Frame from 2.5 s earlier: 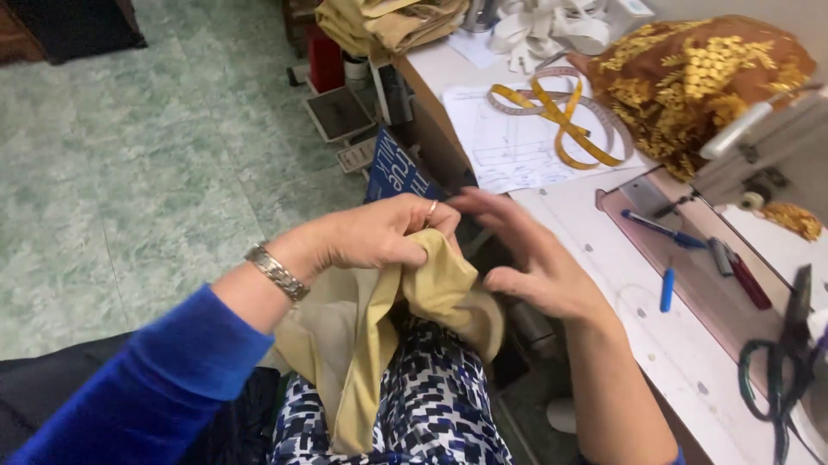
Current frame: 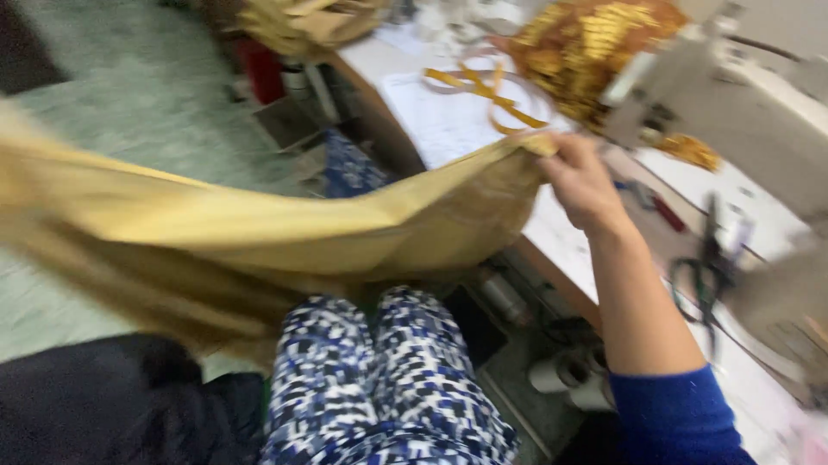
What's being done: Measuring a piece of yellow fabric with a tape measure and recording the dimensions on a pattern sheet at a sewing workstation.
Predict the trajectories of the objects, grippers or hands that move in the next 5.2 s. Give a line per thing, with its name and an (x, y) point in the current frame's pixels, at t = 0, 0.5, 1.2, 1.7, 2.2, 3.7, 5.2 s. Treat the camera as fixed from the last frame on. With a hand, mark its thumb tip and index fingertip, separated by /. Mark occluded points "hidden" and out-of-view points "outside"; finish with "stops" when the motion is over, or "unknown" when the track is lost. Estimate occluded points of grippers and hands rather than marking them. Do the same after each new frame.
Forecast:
yellow fabric piece: (298, 239) (269, 230) (311, 211) (283, 182) (354, 149) (293, 235) (265, 280)
right hand: (523, 167)/(506, 147) (277, 84)/(292, 61) (335, 20)/outside (246, 6)/(252, 9) outside (474, 181)/(478, 210) (295, 213)/(297, 226)

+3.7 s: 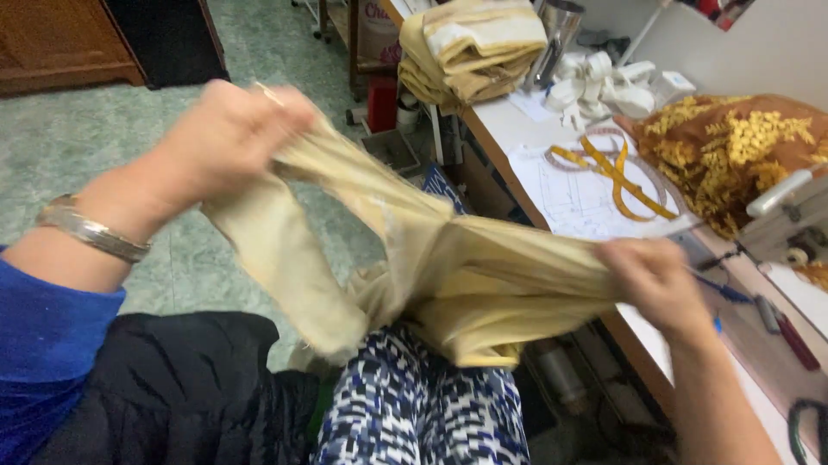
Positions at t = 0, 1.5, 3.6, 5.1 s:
yellow fabric piece: (420, 265) (384, 298) (370, 263) (434, 290)
left hand: (330, 140)/(302, 170) (382, 245)/(372, 192) unknown
right hand: (596, 255)/(592, 284) (421, 244)/(419, 256) (401, 298)/(398, 306) (491, 255)/(484, 271)

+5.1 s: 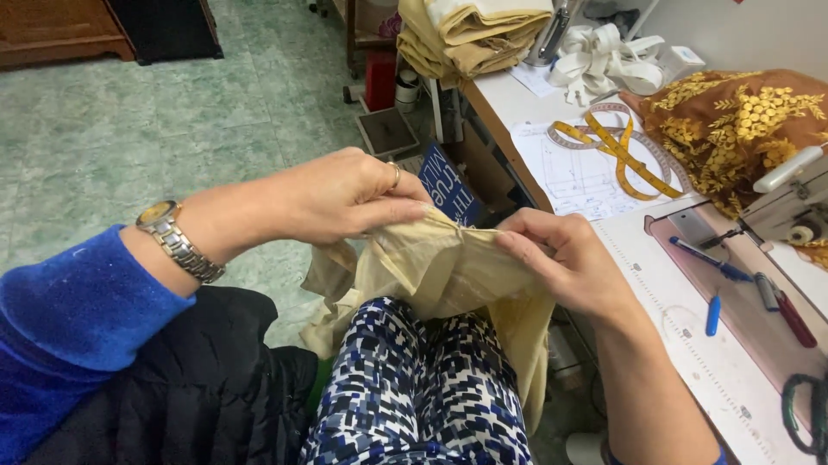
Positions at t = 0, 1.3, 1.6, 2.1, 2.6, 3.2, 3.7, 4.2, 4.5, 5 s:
yellow fabric piece: (440, 269) (471, 280) (465, 270) (466, 269) (468, 274) (469, 273) (466, 270) (464, 264) (463, 270) (464, 273)
blue seam ripper: (713, 314) (707, 280) (658, 277) (502, 265) (519, 290) (519, 291) (512, 291) (503, 285) (577, 294) (664, 304)
left hand: (429, 214)/(433, 219) (465, 252)/(463, 254) (479, 246)/(480, 248) (474, 249)/(482, 240) (468, 254)/(452, 257) (466, 251)/(436, 261) (459, 248)/(436, 265) (460, 239)/(442, 255) (467, 244)/(432, 261) (469, 241)/(445, 265)
right hand: (499, 233)/(491, 250) (708, 283)/(700, 282) (549, 255)/(527, 239) (495, 266)/(483, 236) (499, 267)/(481, 238) (492, 265)/(478, 237) (489, 268)/(472, 233) (483, 256)/(472, 236) (494, 253)/(477, 237) (489, 249)/(478, 250)

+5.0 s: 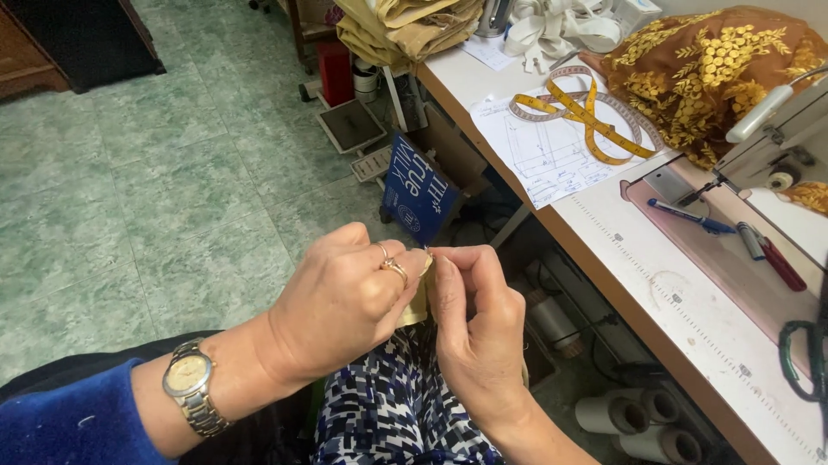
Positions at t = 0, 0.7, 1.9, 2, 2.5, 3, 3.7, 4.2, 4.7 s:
yellow fabric piece: (417, 297) (444, 309) (446, 338) (452, 338) (445, 305) (442, 310) (448, 305) (420, 299) (420, 297)
blue seam ripper: (639, 282) (723, 271) (699, 297) (699, 297) (699, 297) (699, 297) (683, 268) (616, 276) (450, 296)
left hand: (417, 261)/(395, 290) (425, 283)/(406, 303) (448, 345)/(383, 338) (449, 344)/(386, 333) (424, 274)/(447, 285) (443, 285)/(445, 305) (421, 281)/(416, 293) (433, 290)/(421, 291) (423, 283)/(420, 287)
right hand: (440, 266)/(429, 267) (696, 256)/(697, 256) (458, 345)/(523, 334) (465, 343)/(529, 331) (474, 292)/(502, 320) (462, 291)/(462, 314) (688, 275)/(684, 263) (477, 290)/(457, 275) (457, 300)/(432, 266)

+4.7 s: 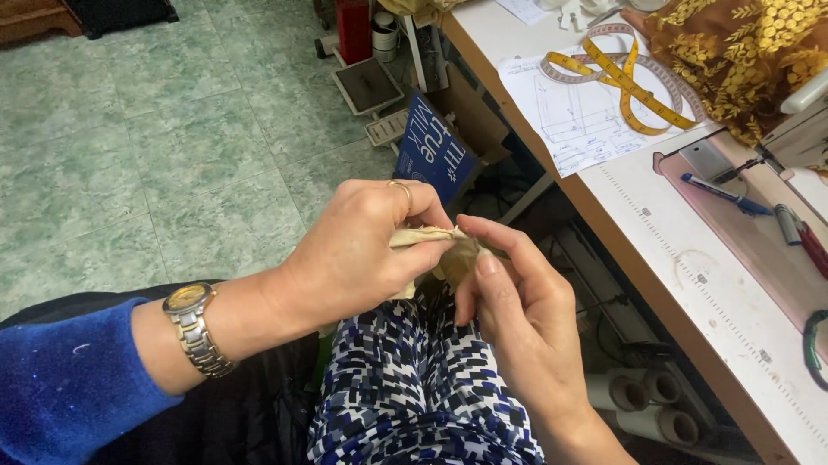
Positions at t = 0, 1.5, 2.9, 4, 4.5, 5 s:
yellow fabric piece: (442, 254) (448, 257) (447, 258) (446, 253) (463, 263) (477, 267)
blue seam ripper: (481, 251) (500, 263) (476, 253) (472, 248) (559, 260) (662, 275)
left hand: (447, 241)/(443, 244) (460, 246)/(447, 252) (444, 240)/(436, 244) (451, 242)/(437, 252) (466, 252)/(474, 256) (451, 235)/(455, 240)
right hand: (484, 258)/(457, 223) (463, 248)/(457, 231) (474, 260)/(453, 227) (471, 257)/(460, 239) (520, 224)/(493, 229) (633, 209)/(616, 196)

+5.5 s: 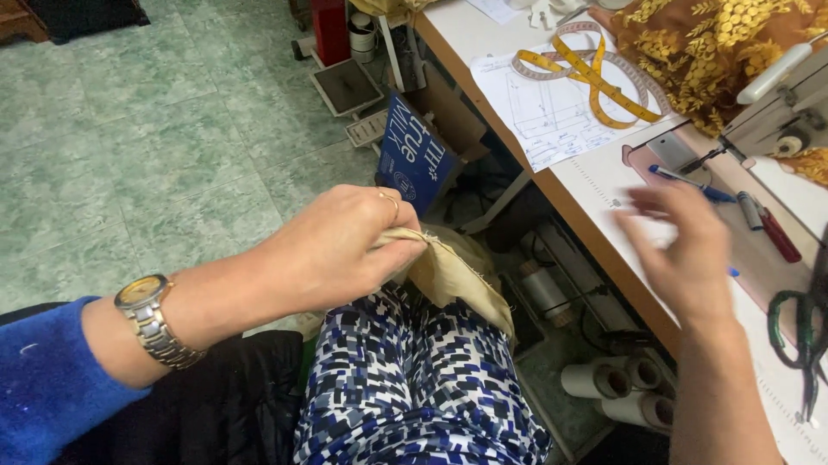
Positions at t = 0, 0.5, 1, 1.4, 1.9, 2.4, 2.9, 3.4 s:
yellow fabric piece: (450, 271) (451, 297) (497, 201) (359, 199) (347, 222) (397, 248) (414, 262) (435, 288)
left hand: (422, 240)/(407, 258) (427, 271)/(386, 275) outside/(107, 25) outside/(318, 26) (259, 5)/(238, 62) (331, 215)/(325, 225) (363, 225)/(359, 225) (395, 262)/(401, 240)
right hand: (613, 224)/(622, 205) (428, 276)/(468, 269) (814, 182)/(827, 204) (459, 209)/(464, 195) (398, 220)/(393, 226) (454, 206)/(465, 222) (447, 215)/(463, 235) (419, 230)/(440, 252)

